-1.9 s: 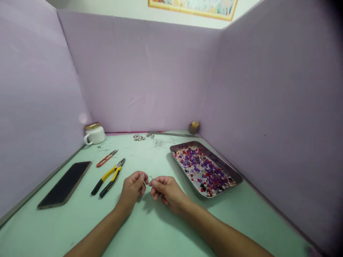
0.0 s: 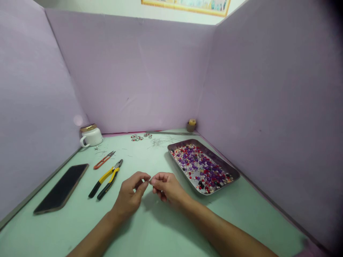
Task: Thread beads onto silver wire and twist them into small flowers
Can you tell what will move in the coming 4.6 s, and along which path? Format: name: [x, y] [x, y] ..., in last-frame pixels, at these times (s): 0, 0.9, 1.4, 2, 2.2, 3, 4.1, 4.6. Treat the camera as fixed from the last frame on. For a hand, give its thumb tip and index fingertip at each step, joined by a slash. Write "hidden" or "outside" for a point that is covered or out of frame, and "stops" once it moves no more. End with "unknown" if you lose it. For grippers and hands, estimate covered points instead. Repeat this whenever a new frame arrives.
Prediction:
left hand: [147, 183]/[150, 182] [145, 186]/[150, 191] [147, 179]/[146, 184] [148, 180]/[147, 185] [149, 183]/[147, 187] stops
right hand: [149, 180]/[152, 184] [150, 183]/[149, 192] [150, 182]/[146, 186] [150, 183]/[147, 182] [148, 187]/[145, 180] [152, 185]/[147, 183] [152, 188]/[150, 186] [150, 181]/[154, 192]

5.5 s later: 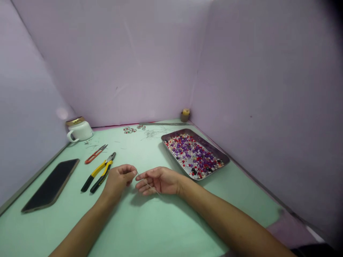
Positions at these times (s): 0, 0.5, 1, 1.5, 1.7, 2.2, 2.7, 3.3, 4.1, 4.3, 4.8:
silver wire with beads: [137, 176] [136, 175] [135, 176] [142, 176] [144, 176] [144, 177] [145, 180] [142, 179] [142, 175] stops
left hand: [137, 172]/[136, 174] [135, 175]/[133, 173] [134, 172]/[133, 173] [140, 174]/[139, 176] [142, 175]/[142, 180] [143, 176]/[142, 182] [141, 178]/[144, 184] [140, 179]/[139, 184] [142, 173]/[143, 177] [141, 172]/[142, 174] [140, 174]/[140, 179]
right hand: [146, 174]/[138, 179] [151, 160]/[130, 179] [150, 162]/[133, 179] [145, 174]/[142, 178] [145, 177]/[143, 185] [147, 177]/[146, 183] [148, 180]/[147, 187] [146, 183]/[149, 190] [143, 176]/[143, 183] stops

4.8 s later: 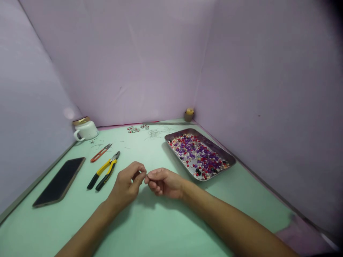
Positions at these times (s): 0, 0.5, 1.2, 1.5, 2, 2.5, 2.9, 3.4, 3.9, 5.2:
left hand: [144, 174]/[145, 178] [144, 173]/[143, 176] [145, 173]/[144, 176] [144, 173]/[145, 176] [143, 178]/[143, 183] [145, 173]/[145, 176] [145, 172]/[145, 171] [146, 173]/[146, 174] [145, 175]/[145, 179] [135, 171]/[132, 170]
right hand: [149, 176]/[147, 181] [147, 174]/[142, 183] [147, 177]/[148, 178] [149, 177]/[149, 178] [147, 181]/[146, 185] [148, 175]/[147, 180] [147, 171]/[145, 173] [146, 174]/[149, 175] [146, 177]/[149, 178] [151, 166]/[151, 169]

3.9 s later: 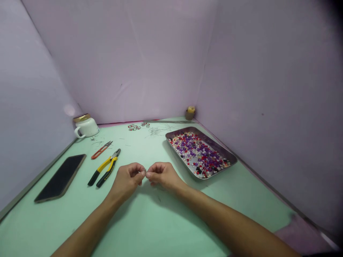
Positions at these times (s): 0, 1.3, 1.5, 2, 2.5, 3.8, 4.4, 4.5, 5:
silver wire with beads: [146, 173] [149, 166] [153, 160] [155, 163] [160, 156] [159, 160] stops
yellow and black pliers: [107, 165] [107, 165] [107, 165] [113, 166] [141, 166] [149, 173] stops
left hand: [145, 173]/[145, 176] [135, 168]/[132, 167] [123, 168]/[117, 166] [115, 172]/[113, 170] [132, 176]/[138, 170] [134, 200]/[152, 176] [132, 200]/[149, 178] [134, 200]/[150, 177] [136, 200]/[148, 185]
right hand: [146, 175]/[149, 175] [151, 164]/[151, 167] [155, 160]/[154, 161] [155, 163]/[156, 165] [161, 157]/[161, 158] [159, 163]/[160, 166] [158, 162]/[159, 164] [160, 162]/[159, 165] [160, 164]/[159, 167]

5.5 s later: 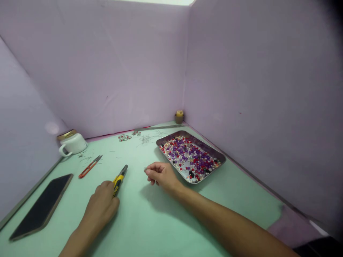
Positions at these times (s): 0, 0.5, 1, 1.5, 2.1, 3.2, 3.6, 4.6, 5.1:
silver wire with beads: [145, 171] [141, 176] [140, 188] [143, 189] [144, 190] [137, 190] [139, 190] [130, 189] [120, 184]
yellow and black pliers: [117, 183] [106, 191] stops
left hand: [112, 198]/[116, 195] [130, 185]/[129, 182] [145, 191]/[144, 185] [145, 192]/[143, 197] [145, 195]/[141, 199] [139, 187]/[138, 190] [140, 189]/[139, 192] [130, 180]/[128, 188] [114, 177]/[115, 182]
right hand: [145, 171]/[146, 172] [141, 179]/[143, 177] [138, 185]/[142, 184] [139, 183]/[144, 187] [144, 179]/[147, 183] [136, 190]/[135, 187] [136, 194]/[136, 185] [139, 195]/[142, 195] [139, 194]/[142, 193]

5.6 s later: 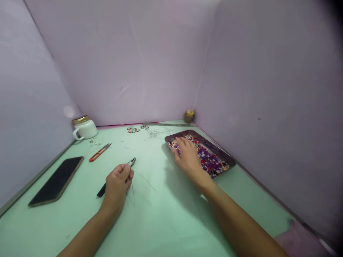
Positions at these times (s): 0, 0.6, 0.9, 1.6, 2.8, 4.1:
silver wire with beads: [133, 174] [136, 175] [134, 173] [140, 178] stops
plain silver wire piece: hidden hidden [172, 158] [169, 161] [147, 178] [147, 179]
left hand: [131, 166]/[130, 175] [135, 168]/[133, 176] [133, 166]/[131, 173] [141, 172]/[139, 179] [140, 176]/[139, 175] [140, 174]/[137, 175]
right hand: [175, 151]/[176, 140] [185, 162]/[181, 160] [188, 154]/[184, 151] [173, 162]/[174, 163] [150, 179]/[148, 179] [149, 180]/[149, 183]

